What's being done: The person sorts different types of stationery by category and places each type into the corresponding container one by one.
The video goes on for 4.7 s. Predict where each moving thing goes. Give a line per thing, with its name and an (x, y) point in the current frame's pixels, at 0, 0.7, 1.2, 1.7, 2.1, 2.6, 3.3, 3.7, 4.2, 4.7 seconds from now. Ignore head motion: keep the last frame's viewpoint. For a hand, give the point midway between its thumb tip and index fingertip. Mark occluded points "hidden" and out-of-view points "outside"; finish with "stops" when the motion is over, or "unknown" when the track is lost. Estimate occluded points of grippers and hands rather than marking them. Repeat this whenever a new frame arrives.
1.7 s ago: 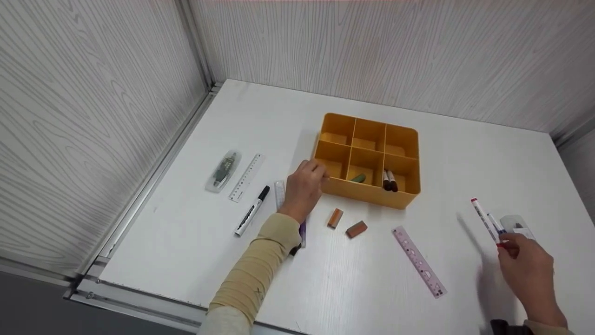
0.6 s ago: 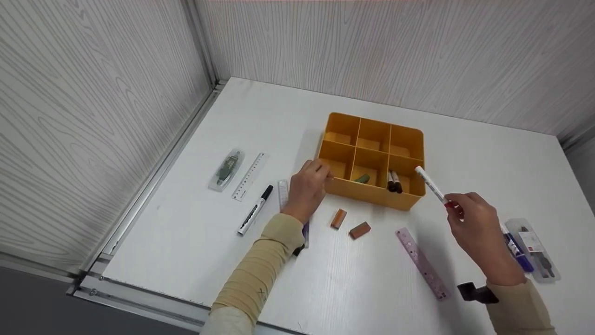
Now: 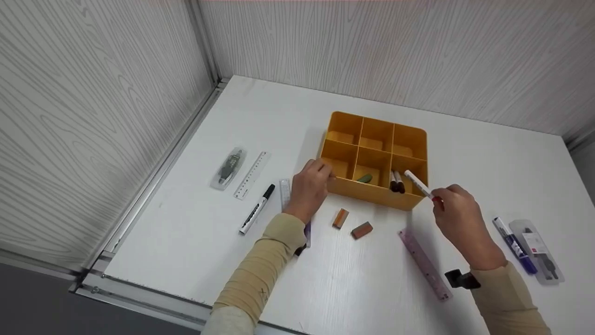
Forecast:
white marker with red cap: (421, 186) (417, 186) (409, 185) (405, 184) (404, 178) (406, 184) stops
blue and white marker: (515, 246) (515, 246) (515, 246) (515, 246) (515, 246) (515, 246) (515, 246) (514, 240) (511, 240) (505, 237)
right hand: (428, 196) (418, 193) (410, 190) (406, 188) (403, 187) (437, 187) (507, 231) (516, 249) (511, 249) (505, 245)

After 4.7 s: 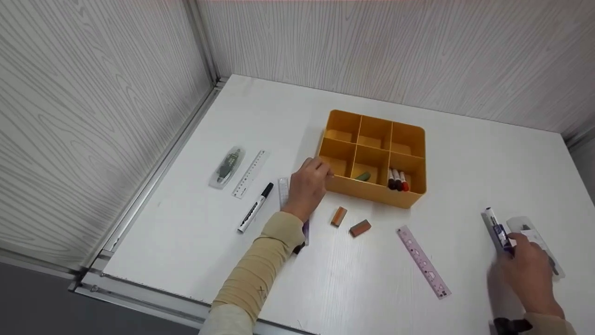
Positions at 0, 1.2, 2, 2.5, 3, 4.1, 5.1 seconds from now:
blue and white marker: (499, 232) (487, 213) (465, 198) (438, 191) (420, 187) (409, 177) (411, 182)
right hand: (503, 242) (492, 222) (472, 206) (445, 197) (424, 192) (407, 184) (463, 199)

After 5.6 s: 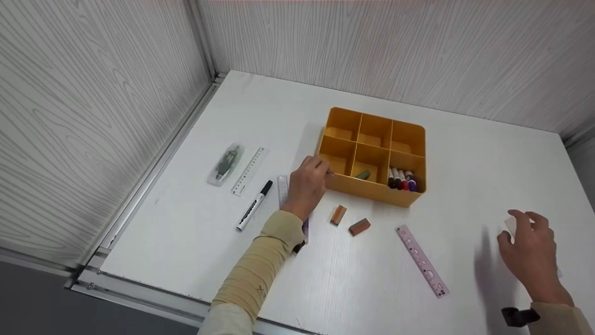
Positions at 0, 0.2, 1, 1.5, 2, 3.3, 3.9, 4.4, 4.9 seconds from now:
clear plastic compass case with white label: (511, 224) (511, 224) (533, 240) (530, 238) (525, 228) (477, 180) (441, 158) (415, 152) (408, 149)
right hand: (504, 219) (513, 228) (520, 248) (520, 250) (521, 238) (481, 193) (448, 168) (425, 157) (413, 150)

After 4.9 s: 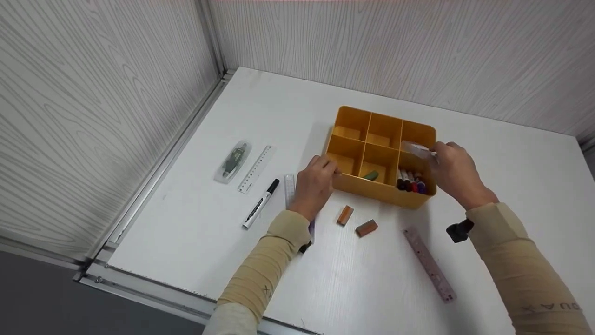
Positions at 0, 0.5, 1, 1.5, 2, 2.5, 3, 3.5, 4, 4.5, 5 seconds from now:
clear plastic compass case with white label: (419, 151) (410, 149) (405, 146) (403, 144) (412, 148) stops
right hand: (423, 151) (406, 146) (405, 150) (400, 151) (424, 152) (449, 177) (457, 216) (445, 246) (427, 264) (429, 266) (432, 266)

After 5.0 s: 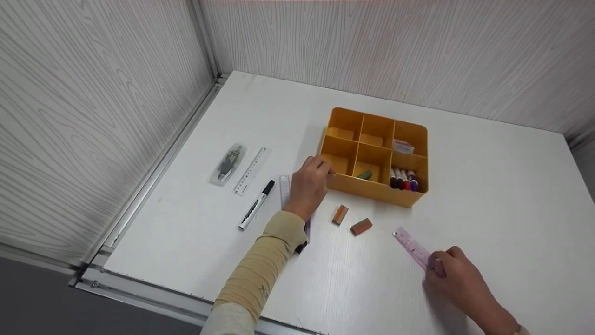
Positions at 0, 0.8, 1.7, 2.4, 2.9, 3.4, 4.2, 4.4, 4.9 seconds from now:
pink ruler: (417, 252) (416, 242) (380, 193) (355, 174) (346, 169) stops
right hand: (426, 262) (423, 246) (384, 201) (360, 184) (350, 174) (337, 175) (336, 179) (344, 181) (360, 201)

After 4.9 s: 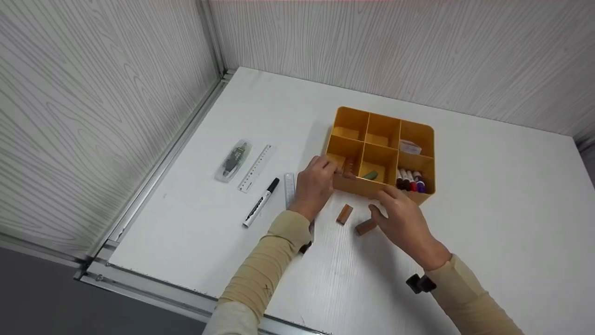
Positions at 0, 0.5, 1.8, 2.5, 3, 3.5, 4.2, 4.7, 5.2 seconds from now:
brown and grey eraser: (365, 227) (363, 226) (376, 200) (382, 170) (374, 170) hidden hidden hidden hidden
right hand: (366, 201) (356, 222) (367, 196) (376, 168) (367, 170) (367, 176) (364, 167) (366, 182) (344, 214)

